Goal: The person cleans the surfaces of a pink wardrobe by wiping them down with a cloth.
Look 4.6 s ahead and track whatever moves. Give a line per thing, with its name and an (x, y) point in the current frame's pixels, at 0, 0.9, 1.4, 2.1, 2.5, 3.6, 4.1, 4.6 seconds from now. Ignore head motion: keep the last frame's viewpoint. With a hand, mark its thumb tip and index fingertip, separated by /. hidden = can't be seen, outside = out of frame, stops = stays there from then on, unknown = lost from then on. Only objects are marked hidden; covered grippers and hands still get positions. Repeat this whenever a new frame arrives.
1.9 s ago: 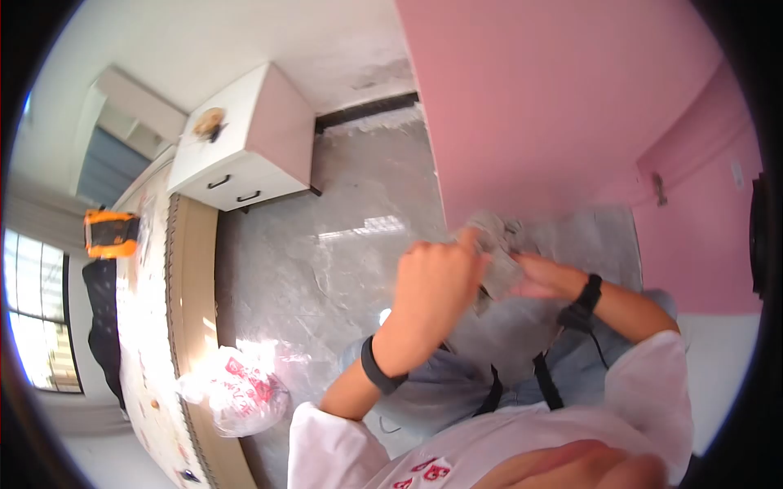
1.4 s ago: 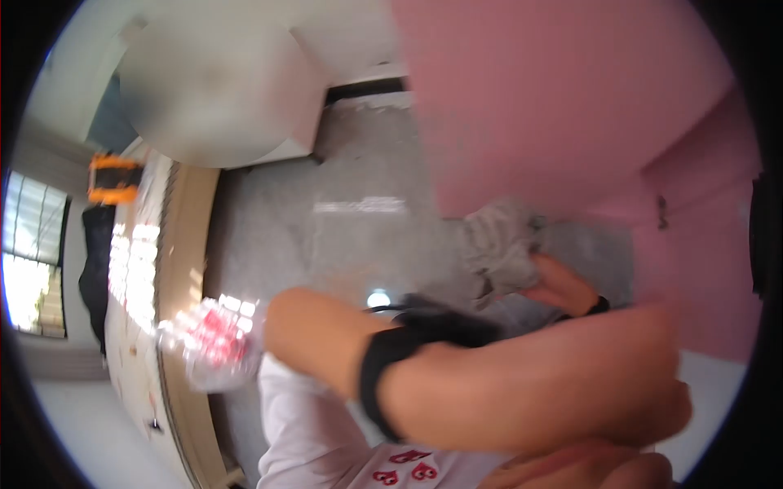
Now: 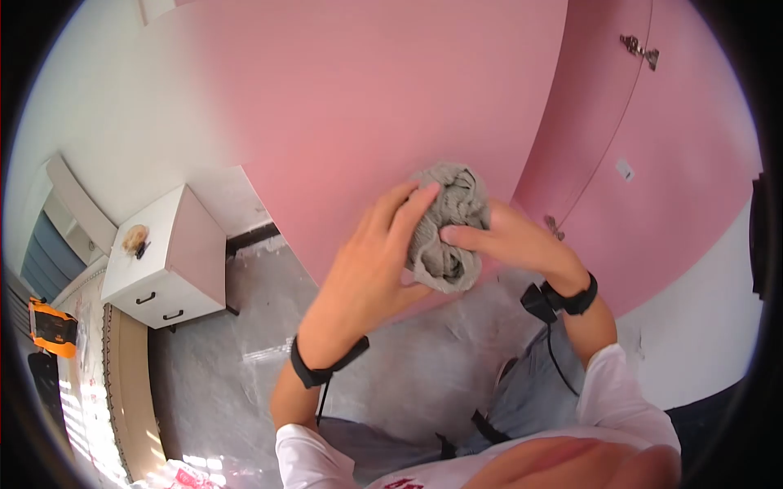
gray cleaning cloth: (448, 226) (417, 85) (352, 111) (579, 96) (535, 88) (302, 195) (406, 126) (554, 93)
left hand: (437, 274)/(437, 182) (383, 187)/(356, 132) (359, 158)/(308, 106) (565, 135)/(572, 92) (551, 150)/(520, 93) (508, 430)/(524, 404) (443, 162)/(431, 128) (583, 149)/(592, 128)
right hand: (445, 232)/(428, 206) (411, 85)/(436, 49) (356, 125)/(340, 91) (557, 89)/(575, 83) (504, 86)/(531, 72) (301, 200)/(292, 177) (401, 144)/(404, 118) (559, 122)/(568, 101)

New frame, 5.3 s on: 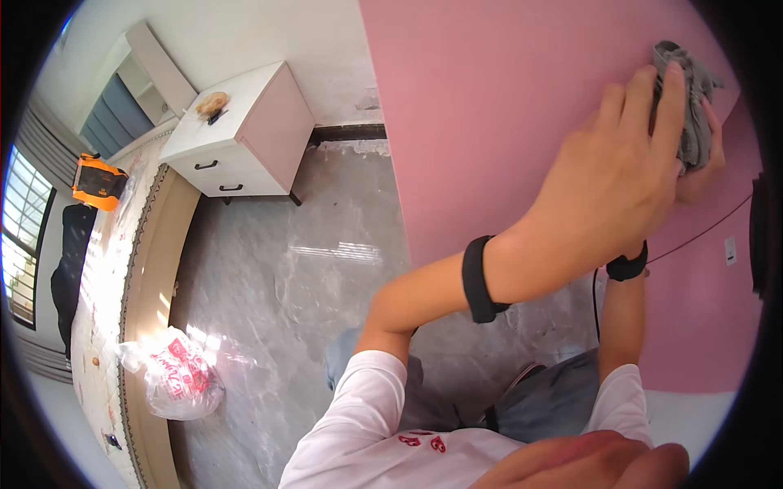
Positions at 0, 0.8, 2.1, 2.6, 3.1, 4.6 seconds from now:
gray cleaning cloth: (686, 108) (358, 69) (693, 141) (695, 140) (692, 143) (678, 111)
left hand: (659, 171)/(661, 73) (348, 145)/(303, 56) (708, 175)/(730, 164) (717, 179)/(727, 164) (727, 188)/(735, 162) (339, 91)/(346, 66)
right hand: (679, 120)/(694, 94) (345, 109)/(335, 57) (743, 179)/(711, 125) unknown

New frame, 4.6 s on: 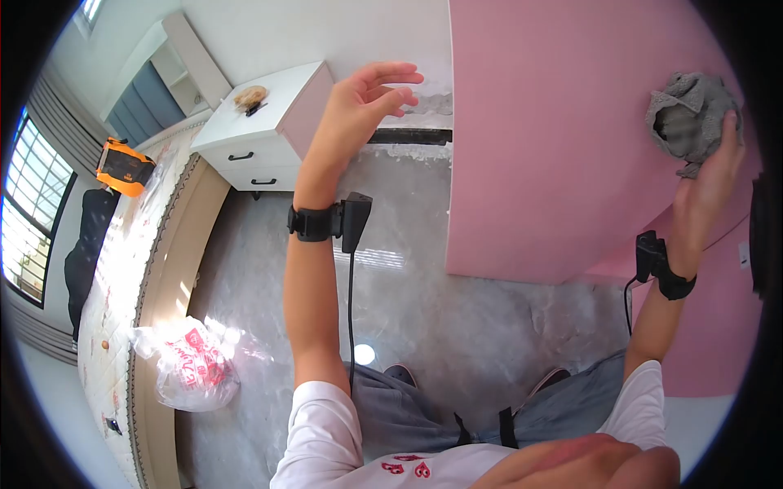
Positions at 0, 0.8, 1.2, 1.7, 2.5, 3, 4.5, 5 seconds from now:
gray cleaning cloth: (691, 119) (682, 87) (688, 94) (684, 93) (679, 92) (675, 91) (666, 84) (661, 79)
left hand: (408, 85)/(411, 65) (396, 26)/outside (372, 47)/(380, 18) (386, 80)/(374, 36) (358, 48)/(375, 13) (390, 79)/(405, 46) (303, 23)/outside (373, 79)/(378, 50)

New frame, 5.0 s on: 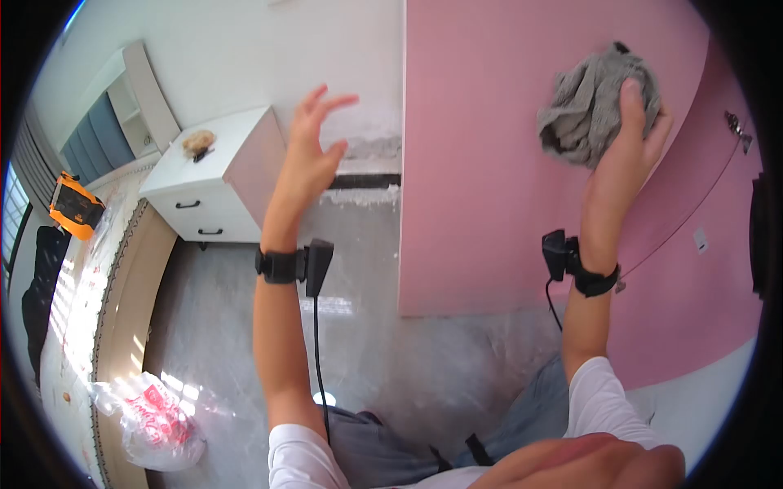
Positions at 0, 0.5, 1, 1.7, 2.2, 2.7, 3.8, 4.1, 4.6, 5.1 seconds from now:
gray cleaning cloth: (596, 108) (593, 110) (573, 93) (518, 125) (631, 140) (655, 158) (581, 180) (524, 178) (525, 185) (506, 245)
left hand: (325, 128)/(330, 99) (335, 125)/(337, 81) (270, 89)/(323, 59) (262, 83)/(296, 52) (637, 150)/(636, 83) (584, 192)/(607, 186) (515, 228)/(535, 183) (434, 103)/(489, 90) (228, 68)/(359, 23) (442, 70)/(481, 86)
right hand: (631, 79)/(637, 79) (631, 82)/(631, 83) (607, 51)/(621, 60) (515, 113)/(554, 99) (605, 120)/(633, 121) (682, 134)/(686, 128) (574, 161)/(590, 150) (518, 170)/(543, 154) (522, 149)/(536, 127) (485, 194)/(492, 164)

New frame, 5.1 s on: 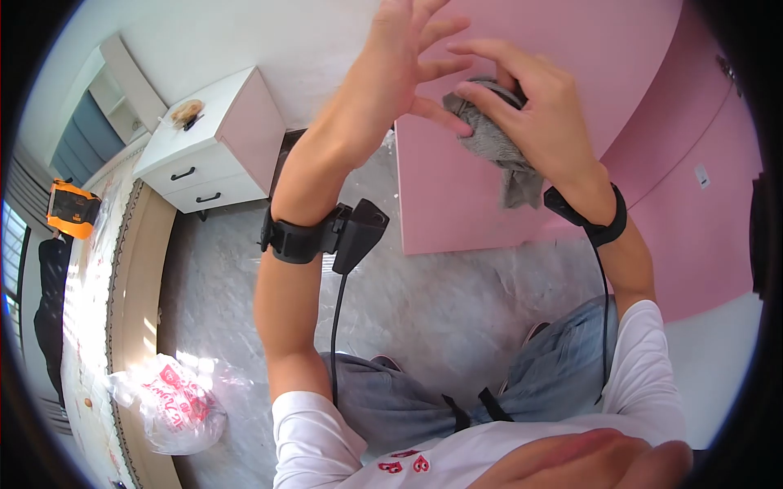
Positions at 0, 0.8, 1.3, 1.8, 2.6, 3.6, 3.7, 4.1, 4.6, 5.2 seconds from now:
gray cleaning cloth: (499, 134) (522, 168) (444, 242) (472, 231) (555, 185) (517, 128) (519, 104) (531, 26) hidden hidden
left hand: outside (539, 181)/(515, 134) (441, 250)/(467, 218) (470, 242)/(493, 207) (536, 212)/(575, 154) (505, 154)/(533, 79) (509, 129)/(529, 54) (520, 46)/outside (680, 61)/(688, 55) (413, 167)/(406, 146)
right hand: (469, 84)/(472, 57) (535, 109)/(523, 109) (583, 214)/(590, 219) (626, 215)/(625, 224) (653, 113)/(650, 89) (599, 112)/(591, 73) (595, 111)/(587, 71) (569, 104)/(557, 52) (699, 100)/(677, 50) (488, 216)/(465, 207)

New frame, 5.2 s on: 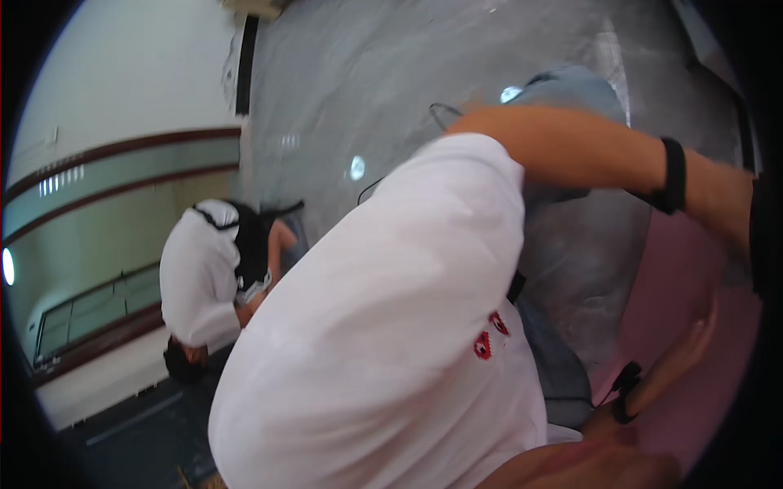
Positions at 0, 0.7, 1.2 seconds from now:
gray cleaning cloth: hidden (621, 72) (332, 52)
right hand: (698, 317)/(709, 297) (686, 239)/(675, 232) (714, 178)/(692, 187)

